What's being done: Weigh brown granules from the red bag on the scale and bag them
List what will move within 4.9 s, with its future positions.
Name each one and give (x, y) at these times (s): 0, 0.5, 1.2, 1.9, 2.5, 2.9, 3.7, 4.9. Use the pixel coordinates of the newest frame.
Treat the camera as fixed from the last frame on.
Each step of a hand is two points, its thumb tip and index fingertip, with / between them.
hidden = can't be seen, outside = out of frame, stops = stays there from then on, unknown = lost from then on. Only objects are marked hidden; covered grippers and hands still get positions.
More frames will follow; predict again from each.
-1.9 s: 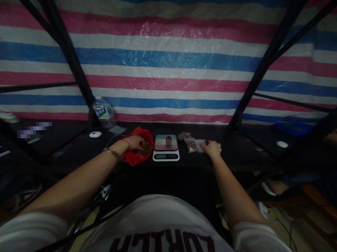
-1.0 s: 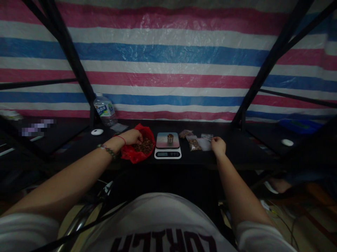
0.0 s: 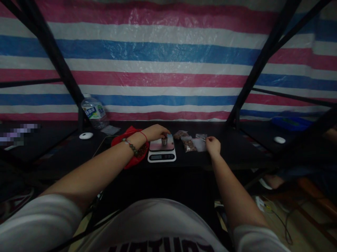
small clear zip bag: (201, 139) (201, 140) (201, 140) (201, 139) (200, 139) (200, 139) (174, 145) (142, 147)
left hand: (164, 136)/(170, 135) (158, 135)/(161, 133) (156, 142)/(159, 143) (175, 140)/(173, 139) (160, 133)/(160, 134) (163, 135)/(166, 137) (162, 139)/(166, 137) (139, 145)/(140, 148)
right hand: (207, 139)/(206, 139) (207, 139)/(206, 140) (207, 140)/(206, 140) (207, 139)/(205, 140) (206, 139)/(206, 140) (206, 139)/(205, 140) (174, 135)/(169, 135) (142, 144)/(140, 149)

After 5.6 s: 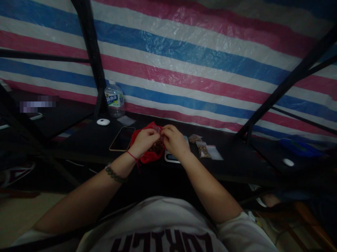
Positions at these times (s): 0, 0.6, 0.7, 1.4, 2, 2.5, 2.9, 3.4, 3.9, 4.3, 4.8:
small clear zip bag: (159, 137) (150, 134) (149, 133) (147, 131) (149, 134) (148, 131) (149, 132) (149, 132) stops
left hand: (160, 136)/(157, 140) (155, 141)/(157, 126) (155, 139)/(155, 125) (154, 135)/(150, 127) (155, 138)/(153, 130) (155, 137)/(152, 129) stops
right hand: (166, 135)/(159, 133) (154, 136)/(151, 133) (156, 131)/(153, 131) unknown

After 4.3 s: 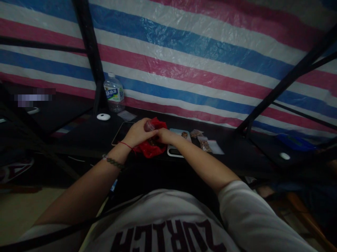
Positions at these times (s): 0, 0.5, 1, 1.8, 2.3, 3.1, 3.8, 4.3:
right hand: (157, 140)/(153, 139) (156, 137)/(154, 136) (188, 128)/(186, 128) (188, 132)/(188, 133) (188, 131)/(187, 133) (188, 132)/(189, 134) (169, 137)/(165, 137) (153, 138)/(150, 137)

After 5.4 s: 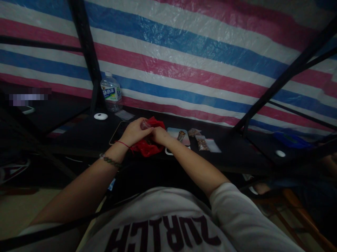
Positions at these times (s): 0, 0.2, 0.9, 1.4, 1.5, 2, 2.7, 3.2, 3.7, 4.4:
right hand: (151, 136)/(149, 136) (153, 137)/(150, 137) (184, 130)/(182, 130) (185, 127)/(181, 127) (179, 128)/(174, 127) (149, 141)/(143, 137) (153, 135)/(150, 135) (178, 124)/(175, 123) (185, 131)/(181, 131) (183, 135)/(184, 124)

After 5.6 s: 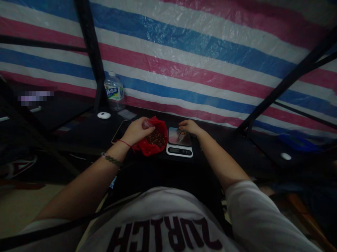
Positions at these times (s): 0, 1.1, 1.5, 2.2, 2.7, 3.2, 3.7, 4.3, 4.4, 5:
small clear cup of granules: (182, 137) (182, 137) (182, 137) (182, 137) (182, 137) (182, 137) (181, 135) (185, 128) stops
right hand: (180, 129)/(179, 127) (185, 130)/(181, 129) (187, 126)/(183, 126) (186, 129)/(183, 126) (186, 130)/(183, 128) (185, 131)/(181, 130) (182, 137)/(182, 124) (183, 131)/(184, 118) stops

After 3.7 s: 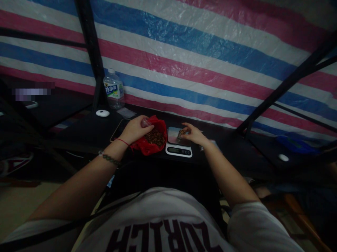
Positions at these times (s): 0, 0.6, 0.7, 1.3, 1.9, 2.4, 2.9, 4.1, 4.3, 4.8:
small clear cup of granules: (181, 134) (185, 127) (185, 127) (186, 127) (185, 128) (182, 134) stops
small clear zip bag: (145, 122) (145, 122) (145, 122) (146, 123) (146, 123) (146, 123) (148, 125) (150, 136) (150, 137) (148, 131)
left hand: (153, 127)/(149, 121) (153, 127)/(149, 121) (154, 127)/(150, 121) (154, 127)/(150, 121) (154, 127)/(150, 120) (154, 127)/(150, 121) (156, 129)/(152, 123) (153, 141)/(151, 138) (151, 140)/(151, 138) (151, 132)/(151, 134)
right hand: (182, 136)/(182, 124) (183, 131)/(184, 117) (183, 130)/(185, 117) (184, 131)/(185, 118) (184, 131)/(185, 118) (182, 137)/(183, 124) (198, 132)/(197, 127) (197, 132)/(195, 133) (195, 131)/(192, 132) (157, 139)/(154, 139)

